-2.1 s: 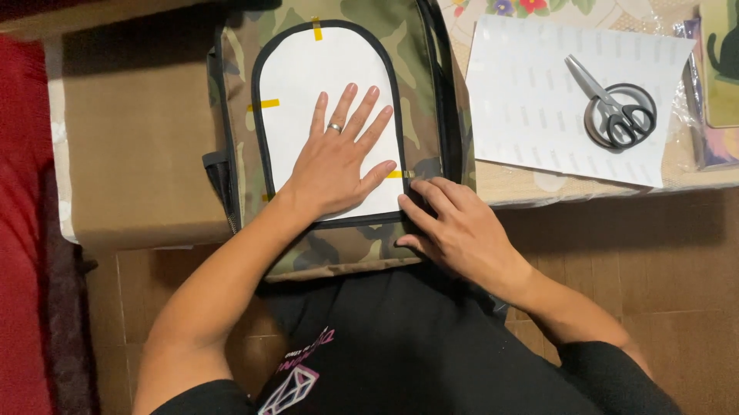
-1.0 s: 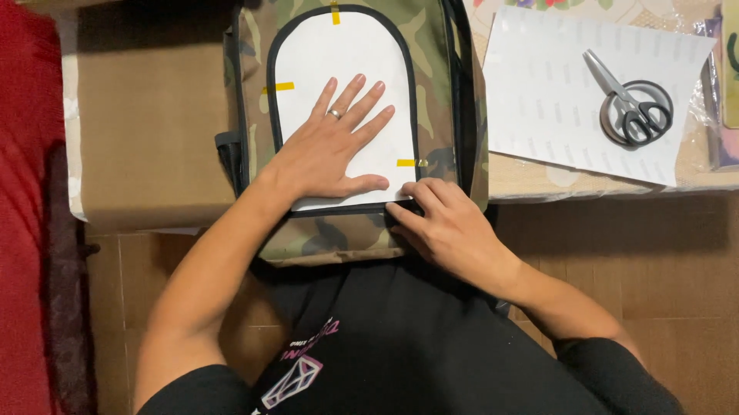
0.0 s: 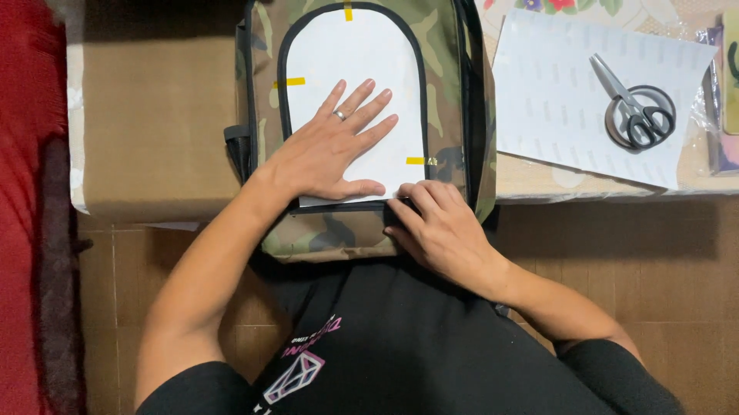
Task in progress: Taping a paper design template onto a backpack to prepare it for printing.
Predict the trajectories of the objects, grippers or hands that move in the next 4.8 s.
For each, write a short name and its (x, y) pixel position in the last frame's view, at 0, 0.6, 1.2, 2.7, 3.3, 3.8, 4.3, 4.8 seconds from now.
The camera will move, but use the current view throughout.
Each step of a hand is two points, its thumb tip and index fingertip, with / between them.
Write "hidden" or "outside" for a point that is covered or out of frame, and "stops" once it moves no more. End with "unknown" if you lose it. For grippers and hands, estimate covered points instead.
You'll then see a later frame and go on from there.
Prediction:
left hand: (386, 191)/(400, 117) (371, 210)/(376, 207) (360, 213)/(376, 204) (362, 208)/(359, 206) (332, 201)/(349, 198) (325, 211)/(340, 186) (334, 207)/(345, 187) (330, 202)/(339, 184)
right hand: (388, 227)/(391, 197) (392, 226)/(392, 205) (387, 213)/(385, 203) (384, 207)/(386, 207) (378, 216)/(373, 212) (374, 223)/(366, 210) (370, 227)/(365, 207) (363, 224)/(354, 206)

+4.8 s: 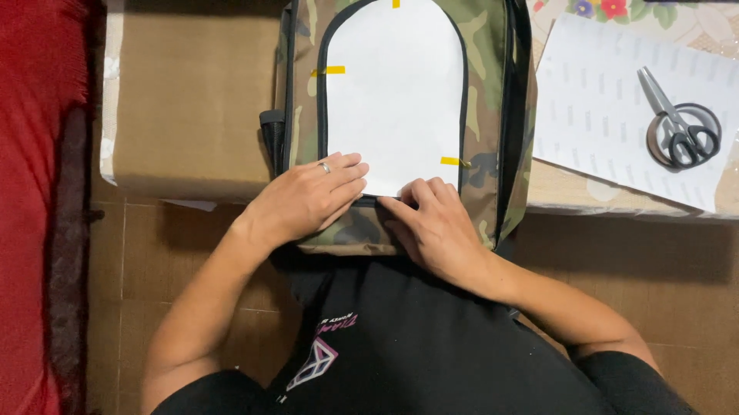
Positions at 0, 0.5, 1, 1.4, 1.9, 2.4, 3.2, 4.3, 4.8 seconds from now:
left hand: (359, 195)/(370, 178) (346, 202)/(355, 190) (339, 191)/(348, 186) (332, 195)/(343, 189) (328, 188)/(340, 192) (327, 187)/(339, 194) (360, 198)/(368, 183) (372, 195)/(378, 186) (336, 148)/(324, 131)
right hand: (389, 220)/(382, 200) (382, 224)/(375, 199) (369, 220)/(363, 197) (357, 221)/(349, 198) (351, 217)/(339, 198) (360, 217)/(341, 203) (423, 219)/(412, 207) (421, 205)/(414, 201) (460, 135)/(472, 97)

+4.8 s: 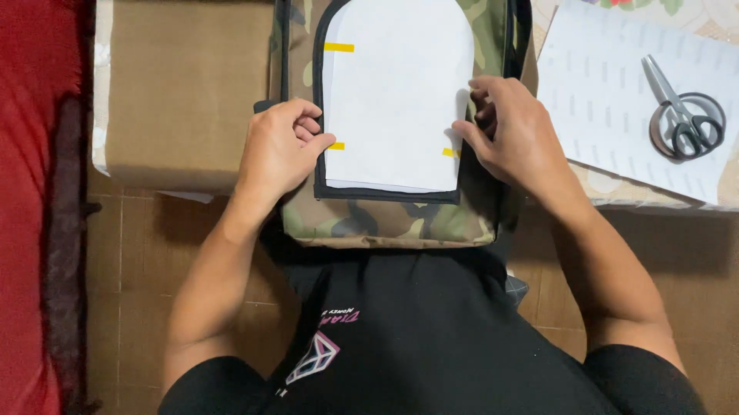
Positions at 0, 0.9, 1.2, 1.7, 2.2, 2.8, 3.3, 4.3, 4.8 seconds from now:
left hand: (333, 140)/(321, 123) (333, 123)/(318, 109) (334, 118)/(325, 107) (338, 117)/(323, 101) (330, 125)/(318, 123) (329, 145)/(306, 130) (326, 147)/(323, 123) (335, 155)/(318, 100) (327, 130)/(319, 96)
right hand: (460, 127)/(472, 88) (458, 91)/(469, 70) (462, 89)/(474, 70) (469, 90)/(483, 74) (478, 94)/(475, 90) (435, 174)/(458, 111) (431, 188)/(450, 114) (435, 190)/(444, 115) (431, 189)/(442, 113)

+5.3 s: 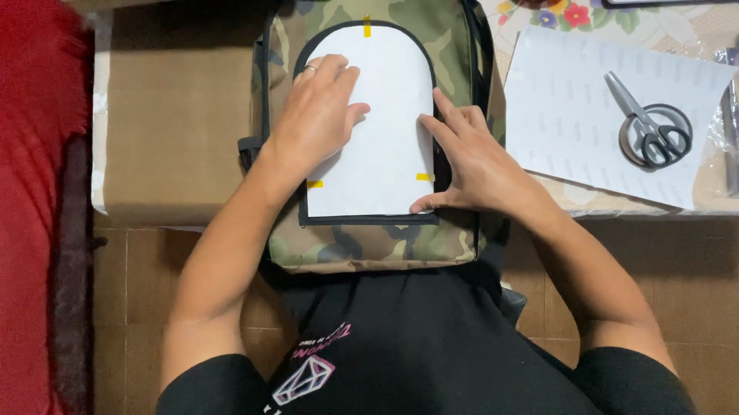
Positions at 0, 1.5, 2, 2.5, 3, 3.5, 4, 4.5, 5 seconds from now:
left hand: (364, 109)/(350, 81) (393, 69)/(371, 20) (416, 104)/(428, 87) (413, 101)/(415, 105) (414, 98)/(419, 104) (421, 107)/(417, 102) (417, 115)/(422, 97) (419, 107)/(421, 88) (417, 113)/(410, 58)
right hand: (414, 216)/(423, 121) (428, 198)/(429, 122) (428, 197)/(430, 125) (424, 200)/(438, 159) (420, 206)/(425, 151) (428, 204)/(431, 139) (422, 217)/(421, 150) (409, 215)/(403, 163) (409, 216)/(402, 164)

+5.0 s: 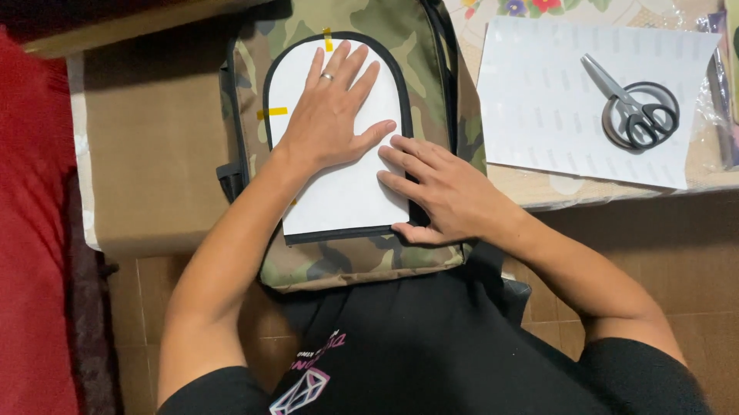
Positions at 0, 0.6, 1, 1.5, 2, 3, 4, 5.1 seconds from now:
left hand: (392, 121)/(379, 65) (393, 113)/(384, 64) (396, 122)/(384, 65) (392, 125)/(386, 76) (392, 132)/(396, 83) (391, 128)/(394, 85) (377, 97)/(368, 60) (371, 98)/(349, 62)
right hand: (394, 226)/(381, 175) (394, 224)/(383, 173) (393, 224)/(384, 173) (403, 211)/(414, 148) (418, 204)/(397, 135) (404, 165)/(401, 95) (392, 87)/(392, 58) (346, 35)/(350, 31)

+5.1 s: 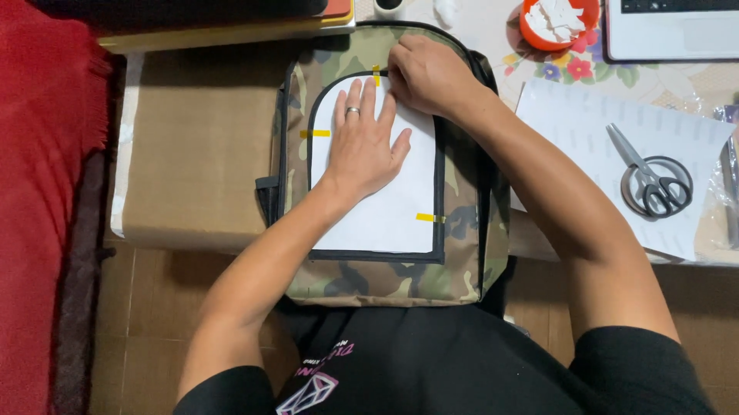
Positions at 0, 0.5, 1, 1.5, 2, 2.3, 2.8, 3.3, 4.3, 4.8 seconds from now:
left hand: (411, 131)/(394, 96) (409, 132)/(391, 96) (405, 132)/(388, 97) (405, 133)/(387, 96) (401, 133)/(366, 94) (400, 129)/(362, 91) (397, 130)/(355, 98) (399, 129)/(355, 92) (396, 130)/(357, 96) (396, 132)/(358, 97)
right hand: (394, 71)/(398, 68) (384, 68)/(389, 66) (365, 69)/(367, 65) (358, 74)/(364, 60) (373, 67)/(379, 64) (370, 74)/(368, 64) (355, 65)/(349, 67) (356, 67)/(343, 71) (351, 78)/(345, 80) (347, 76)/(338, 75)

